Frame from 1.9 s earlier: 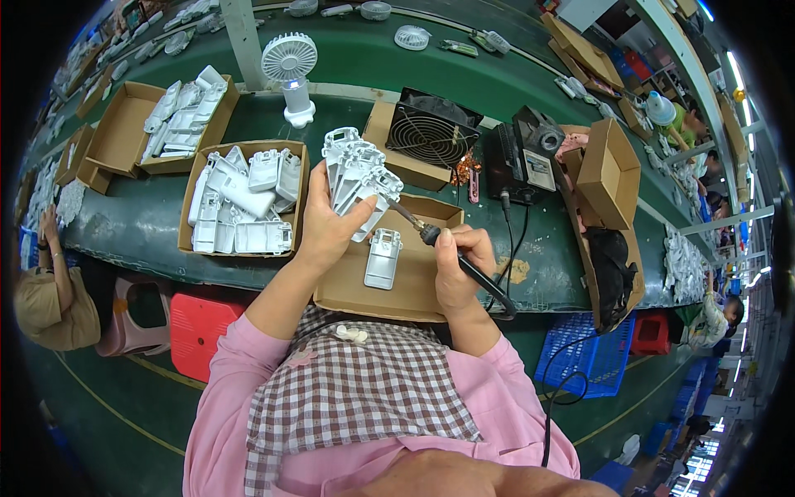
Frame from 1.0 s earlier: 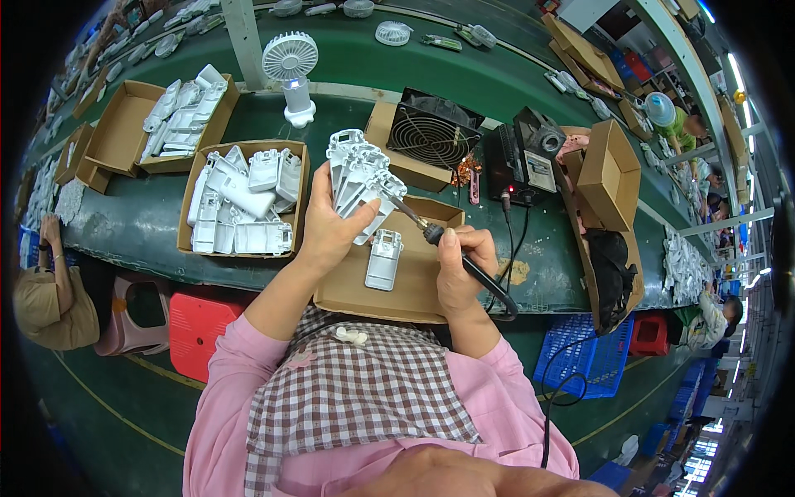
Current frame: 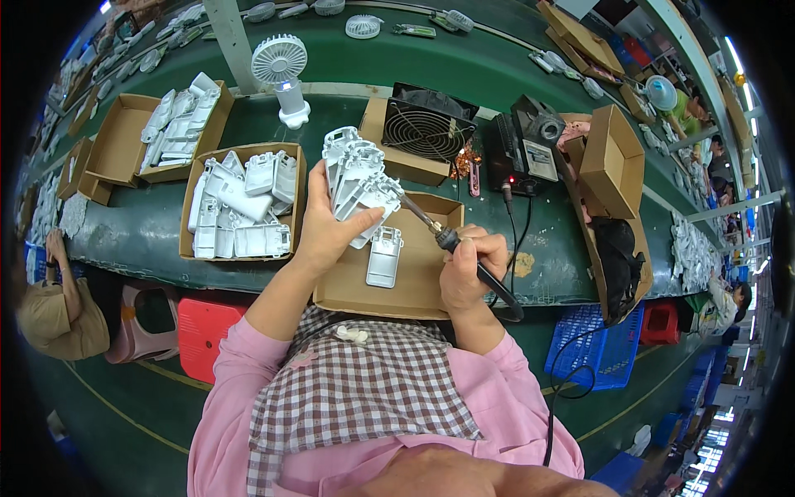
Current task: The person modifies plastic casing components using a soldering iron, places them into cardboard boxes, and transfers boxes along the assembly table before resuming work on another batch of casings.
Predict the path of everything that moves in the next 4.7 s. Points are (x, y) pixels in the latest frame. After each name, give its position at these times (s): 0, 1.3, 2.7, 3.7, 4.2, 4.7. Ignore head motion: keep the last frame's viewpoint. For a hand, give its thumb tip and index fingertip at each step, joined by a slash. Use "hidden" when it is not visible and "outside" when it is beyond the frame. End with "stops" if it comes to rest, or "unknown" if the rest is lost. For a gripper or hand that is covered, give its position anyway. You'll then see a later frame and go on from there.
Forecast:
black soldering iron: (457, 247) (436, 241) (457, 250) (460, 248) (460, 241) (457, 236)
white plastic casing: (375, 212) (397, 242) stops
white plastic casing: hidden (365, 205) (361, 214) (367, 259) stops
left hand: (373, 207)/(343, 159) (363, 197)/(339, 159) (357, 192)/(357, 164) (373, 200)/(359, 171) stops
right hand: (458, 242)/(468, 248) (429, 229)/(441, 237) (464, 241)/(470, 250) (468, 244)/(476, 248) (471, 233)/(476, 236) (468, 224)/(476, 233)

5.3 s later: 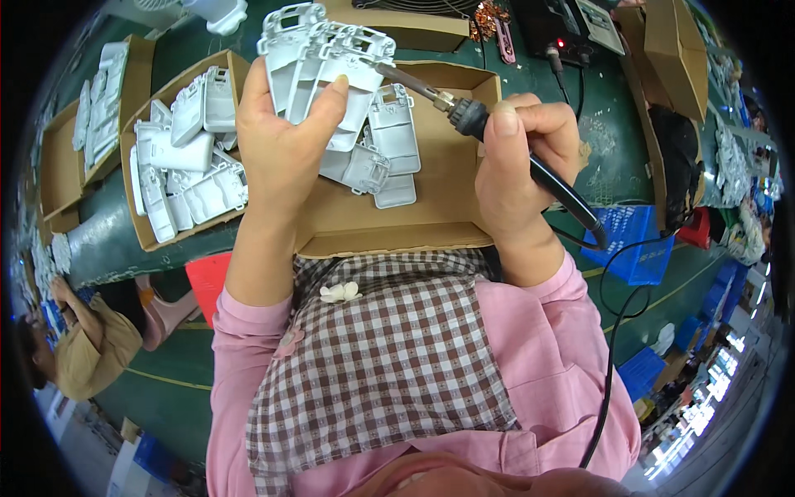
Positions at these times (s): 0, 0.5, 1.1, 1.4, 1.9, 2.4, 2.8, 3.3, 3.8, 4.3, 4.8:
black soldering iron: (484, 128) (484, 130) (473, 131) (472, 130) (482, 131) (476, 128) (480, 130) (480, 137) (461, 134) stops
white plastic casing: (355, 89) (363, 90) (363, 93) (361, 92) (366, 93) (368, 94) (369, 95) (390, 124) stops
white plastic casing: hidden hidden hidden hidden hidden hidden hidden (331, 85) (337, 93) (339, 94) (343, 99)
left hand: (341, 80)/(317, 55) (338, 82)/(310, 55) (340, 85)/(314, 55) (339, 85)/(312, 56) (343, 87)/(315, 56) (347, 91)/(322, 54) (348, 92)/(320, 54) (333, 80)/(317, 56) (335, 83)/(328, 61) (338, 84)/(333, 65) (343, 91)/(341, 71)
right hand: (489, 114)/(513, 120) (480, 113)/(498, 124) (468, 113)/(487, 123) (468, 112)/(488, 123) (480, 114)/(497, 123) (472, 110)/(492, 124) (477, 119)/(502, 127) (482, 126)/(502, 135) (450, 122)/(476, 127) stops

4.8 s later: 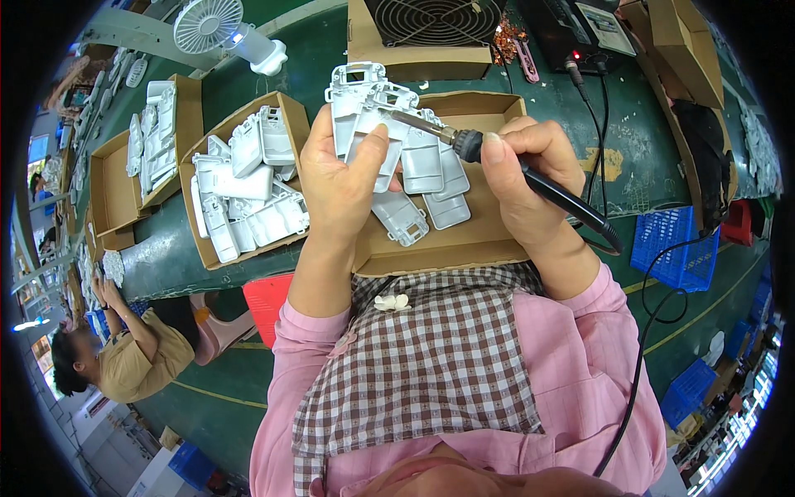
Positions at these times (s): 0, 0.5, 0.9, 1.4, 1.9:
black soldering iron: (487, 155) (506, 159) (496, 155) (492, 155) (488, 156)
white plastic casing: (381, 137) (385, 135) (415, 221) stops
left hand: (381, 128)/(378, 110) (386, 128)/(381, 108) (378, 117)/(395, 118) (378, 116)/(392, 121) unknown
right hand: (478, 149)/(501, 151) (499, 156)/(521, 155) (485, 145)/(509, 149) unknown

